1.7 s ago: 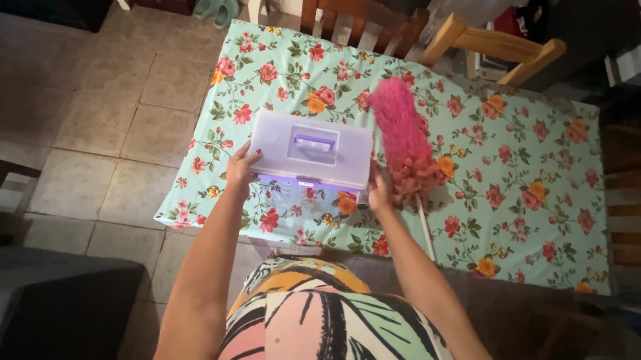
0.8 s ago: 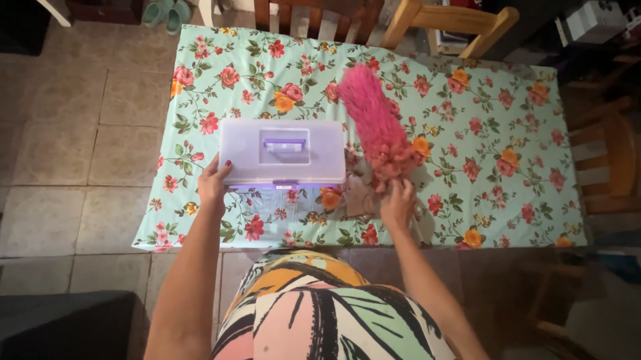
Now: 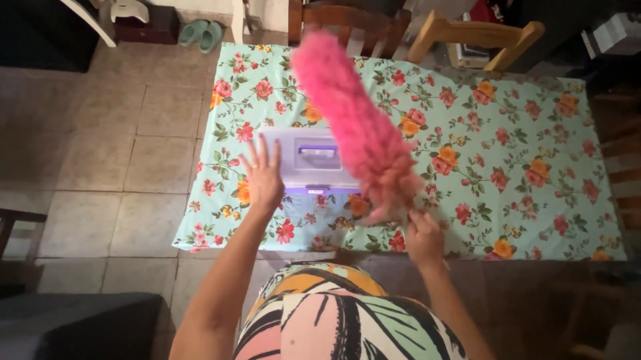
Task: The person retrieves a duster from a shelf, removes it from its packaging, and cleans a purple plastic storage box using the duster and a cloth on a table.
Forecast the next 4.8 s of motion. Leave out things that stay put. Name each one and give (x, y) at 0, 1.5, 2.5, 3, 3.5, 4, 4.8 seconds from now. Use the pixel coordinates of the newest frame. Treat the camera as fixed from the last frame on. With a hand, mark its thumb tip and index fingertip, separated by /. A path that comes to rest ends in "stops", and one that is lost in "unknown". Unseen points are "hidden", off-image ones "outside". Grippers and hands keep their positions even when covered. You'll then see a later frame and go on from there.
pink fluffy duster: (358, 130) (313, 146) (314, 180) (267, 185) (329, 164) (401, 175) (395, 178)
left hand: (276, 170)/(280, 141) (300, 193)/(275, 141) (272, 183)/(263, 162) (265, 189)/(245, 149) (264, 186)/(248, 162) (267, 193)/(266, 132) (284, 180)/(289, 131)
right hand: (412, 220)/(409, 210) (374, 234)/(366, 215) (376, 262)/(363, 241) (344, 258)/(326, 242) (378, 267)/(368, 251) (417, 273)/(414, 253) (428, 283)/(423, 272)

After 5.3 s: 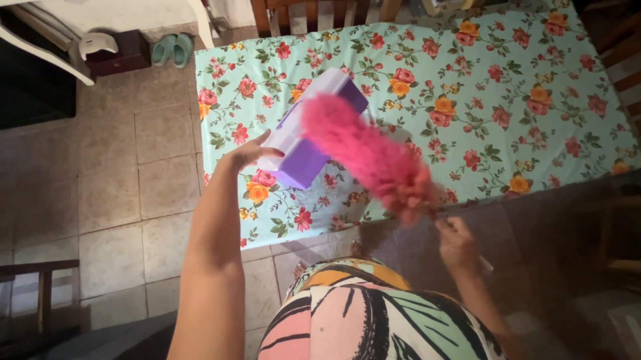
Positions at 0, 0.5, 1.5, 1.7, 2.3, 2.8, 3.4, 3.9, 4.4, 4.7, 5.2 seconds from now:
purple plastic storage box: (314, 130) (314, 129) (311, 124) (313, 131) (320, 144) (319, 141) (321, 139) (325, 140) (326, 140) (327, 141) (306, 145)
pink fluffy duster: (369, 158) (419, 135) (351, 208) (375, 174) (352, 156) (322, 168) (419, 133) (416, 140) (411, 142) (413, 146) (369, 137)
left hand: (284, 155)/(269, 130) (285, 155)/(268, 133) (283, 155)/(266, 136) (289, 159)/(269, 131) (297, 193)/(276, 142) (306, 185)/(270, 144) (354, 155)/(335, 93) (358, 154)/(353, 90) (353, 163)/(354, 97) (353, 163)/(356, 97) (318, 181)/(293, 108)
right hand: (444, 229)/(433, 223) (450, 217)/(444, 203) (444, 241)/(434, 238) (458, 231)/(453, 223) (430, 224)/(412, 210) (411, 225)/(391, 214) (459, 218)/(453, 198) (454, 224)/(450, 203) (450, 223)/(447, 203) (451, 227)/(449, 209) (440, 225)/(436, 213)

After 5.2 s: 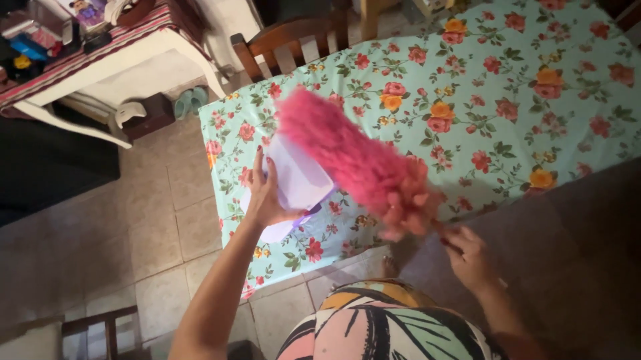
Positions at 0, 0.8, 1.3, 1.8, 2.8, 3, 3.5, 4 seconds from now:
purple plastic storage box: (290, 186) (292, 205) (306, 192) (301, 188) (296, 192) (296, 192) (297, 191) (292, 196)
pink fluffy duster: (358, 163) (351, 157) (387, 182) (384, 188) (348, 162) (334, 157) (349, 151) (340, 146)
left hand: (309, 217)/(271, 156) (298, 252)/(266, 210) (307, 235)/(327, 213) (293, 212)/(322, 207) (317, 202)/(270, 194) (317, 203)/(271, 195) (310, 193)/(265, 198) (296, 197)/(263, 202)
right hand: (445, 242)/(438, 230) (439, 233)/(433, 219) (453, 253)/(450, 240) (448, 254)/(444, 241) (435, 216)/(419, 208) (423, 209)/(409, 202) (417, 207)/(406, 194) (408, 211)/(403, 202)

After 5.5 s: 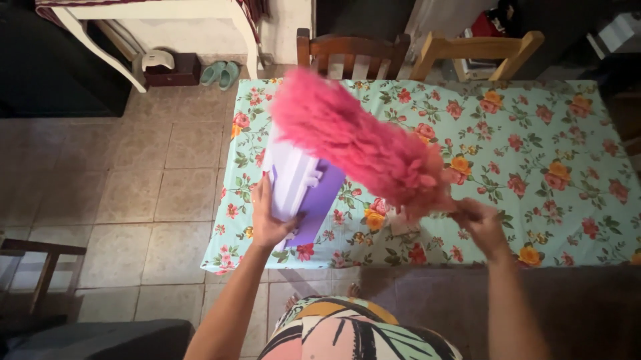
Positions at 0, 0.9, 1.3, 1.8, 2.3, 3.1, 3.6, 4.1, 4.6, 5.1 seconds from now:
purple plastic storage box: (301, 182) (309, 187) (313, 189) (318, 189) (321, 189) (318, 193) (315, 187) (318, 194) stops
pink fluffy duster: (361, 146) (403, 127) (397, 142) (398, 140) (394, 144) stops
small pale patterned cloth: (403, 222) (403, 222) (403, 222) (403, 222) (396, 209) (343, 168) (320, 210) (378, 207) (361, 205) (370, 172)
left hand: (303, 217)/(265, 175) (313, 223)/(308, 179) (320, 221)/(332, 179) (324, 219)/(340, 179) (309, 228)/(279, 177) (301, 251)/(280, 200) (324, 249)/(290, 218) (338, 258)/(329, 238) (292, 168)/(279, 151) (290, 207)/(261, 193)
right hand: (447, 214)/(448, 209) (443, 203)/(447, 194) (421, 208)/(427, 195) (411, 215)/(413, 195) (399, 223)/(399, 221) (345, 191)/(343, 169) (321, 245)/(320, 218) (384, 215)/(382, 206) (344, 232)/(367, 202) (362, 197)/(373, 165)

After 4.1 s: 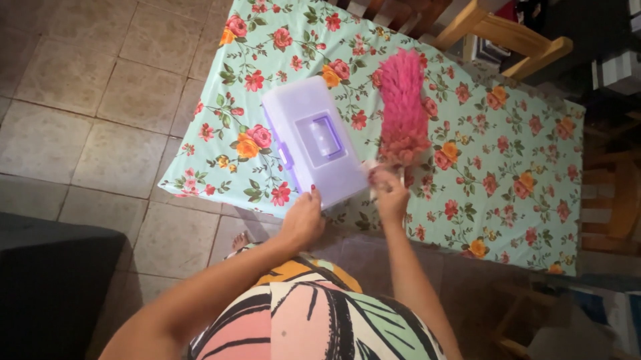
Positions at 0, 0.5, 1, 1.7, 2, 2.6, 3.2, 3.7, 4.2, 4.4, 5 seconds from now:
small pale patterned cloth: (377, 175) (362, 169) (378, 136) (305, 136) (341, 128) (306, 144) (354, 144) (316, 154) (373, 129) (362, 115) (378, 133)
left hand: (319, 214)/(314, 192) (292, 105)/(282, 81) (283, 149)/(253, 124) (283, 192)/(267, 132) stops
right hand: (375, 183)/(376, 173) (332, 191)/(364, 165) (358, 159)/(379, 129) (274, 152)/(271, 132) (302, 153)/(312, 117) (277, 177)/(283, 144) (329, 169)/(337, 148) (294, 176)/(293, 157) (342, 149)/(349, 126) (331, 139)/(345, 112) (364, 143)/(375, 125)

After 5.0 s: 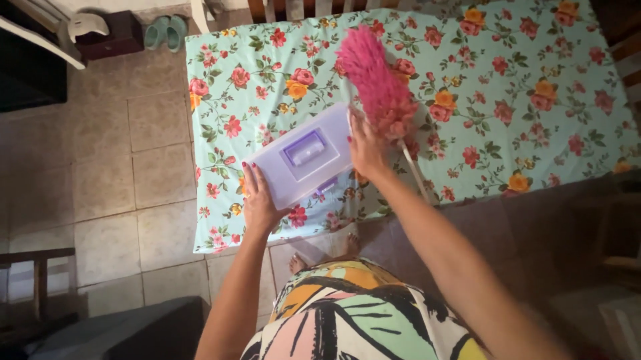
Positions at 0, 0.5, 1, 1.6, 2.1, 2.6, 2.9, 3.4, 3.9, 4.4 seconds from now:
small pale patterned cloth: (355, 117) (347, 153) (277, 190) (262, 171) (249, 157) (317, 110) (333, 102) (306, 102) (325, 87) (319, 101)
left hand: (291, 213)/(256, 166) (281, 186)/(257, 163) (255, 199)/(244, 165) (227, 188)/(216, 170) (288, 226)/(242, 178) (289, 208)/(263, 171) stops
right hand: (346, 133)/(347, 111) (326, 179)/(338, 156) (269, 223)/(260, 203) (252, 216)/(245, 188) (241, 179)/(233, 164) (302, 126)/(307, 121) (337, 101)/(341, 104) (311, 95)/(311, 94) (320, 100)/(320, 78) (321, 116)/(320, 98)

